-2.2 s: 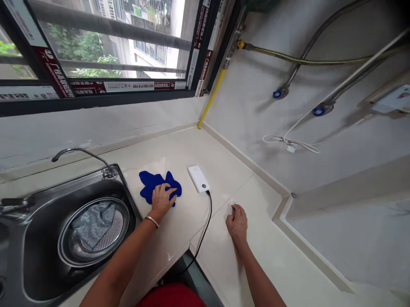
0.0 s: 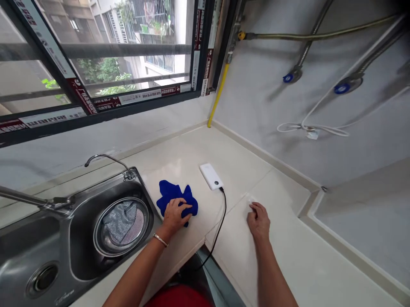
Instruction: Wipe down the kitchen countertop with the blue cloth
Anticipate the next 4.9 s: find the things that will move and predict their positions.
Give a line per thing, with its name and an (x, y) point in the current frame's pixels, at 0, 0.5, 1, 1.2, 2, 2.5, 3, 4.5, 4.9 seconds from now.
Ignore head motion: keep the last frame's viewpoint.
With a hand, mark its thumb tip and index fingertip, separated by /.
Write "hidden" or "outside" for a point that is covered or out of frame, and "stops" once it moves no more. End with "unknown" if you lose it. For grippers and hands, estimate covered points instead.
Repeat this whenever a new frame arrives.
blue cloth: (176, 200) (175, 197) (175, 211) (176, 212) (187, 222) (197, 208) (185, 224) (183, 217) (174, 232)
left hand: (190, 214)/(192, 207) (189, 207)/(190, 201) (184, 229)/(188, 223) (187, 231)/(190, 224) (199, 246)/(200, 238) (213, 225)/(214, 218) (196, 249)/(200, 241) (195, 236)/(199, 230) (177, 260)/(185, 256)

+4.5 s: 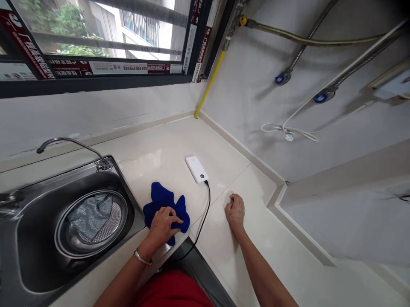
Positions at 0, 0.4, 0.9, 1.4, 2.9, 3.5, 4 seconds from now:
blue cloth: (166, 211) (156, 228) (160, 219) (159, 214) (161, 221) (132, 261) (153, 244)
left hand: (177, 230)/(182, 224) (159, 256)/(168, 251) (173, 237)/(177, 229) (169, 232)/(175, 226) (174, 235)/(177, 228) (154, 266)/(156, 255) (173, 249)/(174, 239)

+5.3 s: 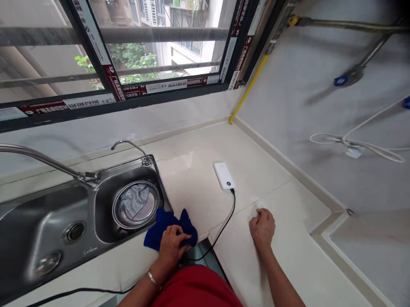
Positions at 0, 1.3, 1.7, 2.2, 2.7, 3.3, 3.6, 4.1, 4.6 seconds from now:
blue cloth: (170, 231) (141, 244) (174, 224) (127, 264) (131, 262) (172, 234) (175, 230) (174, 204) (173, 205)
left hand: (186, 244)/(190, 237) (159, 244)/(160, 237) (189, 236)/(193, 229) (146, 269)/(147, 261) (147, 271)/(153, 264) (191, 243)/(193, 236) (192, 235)/(193, 228) (181, 196)/(178, 192) (177, 200)/(175, 196)

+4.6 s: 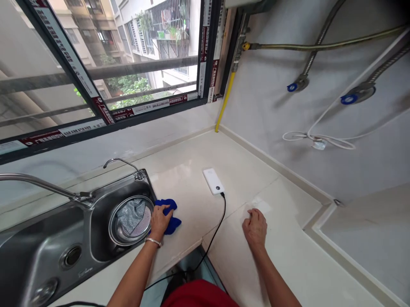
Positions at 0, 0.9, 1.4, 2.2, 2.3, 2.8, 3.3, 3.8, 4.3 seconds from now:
blue cloth: (167, 216) (178, 227) (166, 214) (172, 224) (172, 223) (175, 202) (272, 274) (277, 270) (272, 222)
left hand: (170, 210)/(168, 207) (196, 226)/(195, 221) (170, 209)/(167, 205) (188, 220)/(187, 215) (187, 219)/(184, 214) (164, 186)/(173, 186) (248, 237)/(249, 227) (178, 208)/(173, 197) (178, 208)/(173, 198)
right hand: (249, 219)/(247, 210) (249, 219)/(248, 210) (249, 219)/(248, 210) (249, 219)/(247, 210) (249, 219)/(247, 210) (259, 237)/(257, 232) (321, 257)/(321, 252) (250, 273)/(245, 255) (247, 208)/(246, 199)

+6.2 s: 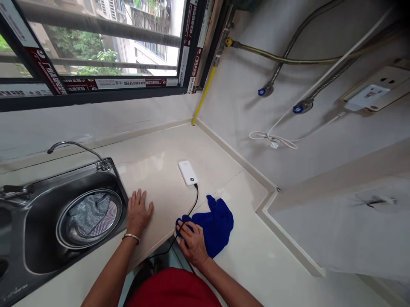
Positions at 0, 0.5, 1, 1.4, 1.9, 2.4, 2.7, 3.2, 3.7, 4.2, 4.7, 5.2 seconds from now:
blue cloth: (210, 227) (210, 225) (209, 226) (208, 224) (229, 208) (223, 215) (223, 217) (242, 193) (224, 210) (230, 198) (245, 182) (235, 196)
left hand: (151, 203)/(145, 192) (151, 203)/(145, 192) (151, 203)/(145, 192) (151, 203)/(146, 193) (151, 203)/(145, 193) (151, 202)/(145, 192) (151, 202)/(145, 192) (151, 201)/(146, 191) (151, 201)/(144, 191) (153, 195)/(147, 186) stops
right hand: (184, 240)/(176, 226) (182, 240)/(175, 225) (186, 247)/(176, 238) (186, 245)/(175, 233) (211, 209)/(206, 199) (198, 227)/(192, 216) (200, 231)/(191, 217) (221, 191)/(220, 183) (199, 222)/(196, 208) (211, 205)/(209, 192) (227, 180)/(231, 173) (213, 195)/(218, 186)

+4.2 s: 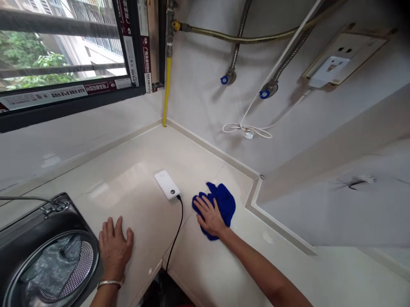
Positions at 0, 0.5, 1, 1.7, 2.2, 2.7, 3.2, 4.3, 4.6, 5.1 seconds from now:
blue cloth: (215, 209) (229, 184) (220, 204) (230, 184) (233, 177) (233, 177) (231, 173) (221, 210) (213, 235) (223, 213)
right hand: (200, 216)/(194, 202) (211, 181)/(213, 173) (199, 204)/(202, 191) (212, 177)/(218, 169) (216, 168)/(223, 162) (217, 166)/(221, 161) (213, 165)/(215, 157) (198, 211)/(198, 197) (189, 240)/(188, 221) (203, 209)/(201, 195)

